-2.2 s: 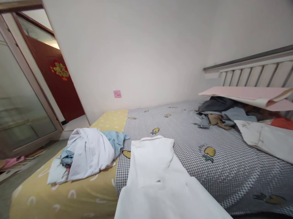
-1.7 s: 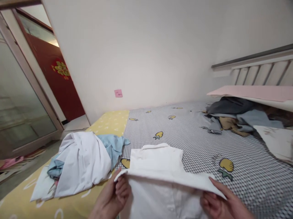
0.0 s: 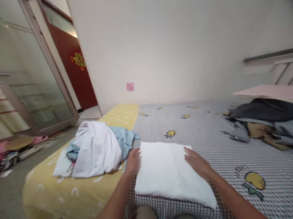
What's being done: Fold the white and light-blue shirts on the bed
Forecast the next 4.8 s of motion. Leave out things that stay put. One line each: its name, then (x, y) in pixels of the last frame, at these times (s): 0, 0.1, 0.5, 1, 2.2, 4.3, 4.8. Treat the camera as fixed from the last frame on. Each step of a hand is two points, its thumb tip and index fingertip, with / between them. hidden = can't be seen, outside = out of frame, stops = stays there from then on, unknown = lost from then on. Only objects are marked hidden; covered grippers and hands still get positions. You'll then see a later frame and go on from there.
white shirt with brown trim: (169, 172) (169, 172) (169, 172) (169, 172) (169, 172) (243, 161) (251, 162)
left hand: (138, 154)/(140, 150) (126, 159)/(131, 156) (131, 169)/(133, 169) (140, 167)/(140, 168) (139, 169)/(138, 169) unknown

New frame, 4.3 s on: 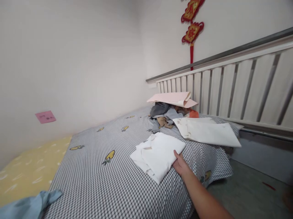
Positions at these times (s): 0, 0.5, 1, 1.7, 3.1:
right hand: (172, 149)/(175, 147) (159, 164)/(161, 163) (151, 192)/(150, 193) (146, 158)/(146, 155) (152, 156)/(147, 149)

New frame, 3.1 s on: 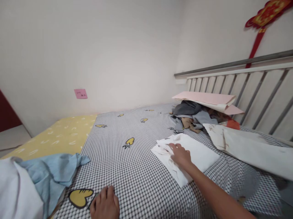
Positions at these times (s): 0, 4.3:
right hand: (174, 154)/(169, 145) (133, 187)/(133, 172)

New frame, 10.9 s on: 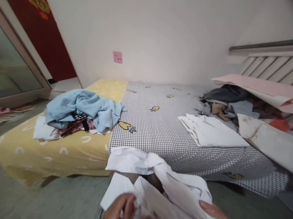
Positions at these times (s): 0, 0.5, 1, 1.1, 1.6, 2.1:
white long-sleeved shirt: hidden (159, 189) (158, 191) (158, 191) (158, 192) (161, 173)

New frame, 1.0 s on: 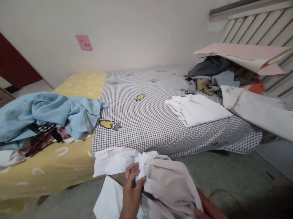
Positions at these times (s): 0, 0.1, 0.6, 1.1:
white long-sleeved shirt: (151, 184) (151, 185) (152, 184) (150, 169)
left hand: (142, 175)/(141, 176) (140, 176)/(141, 176) (143, 175)/(139, 165) (122, 158)/(126, 148)
right hand: (190, 200)/(180, 184) (188, 198)/(181, 185) (189, 168)/(188, 163) (183, 150)/(182, 147)

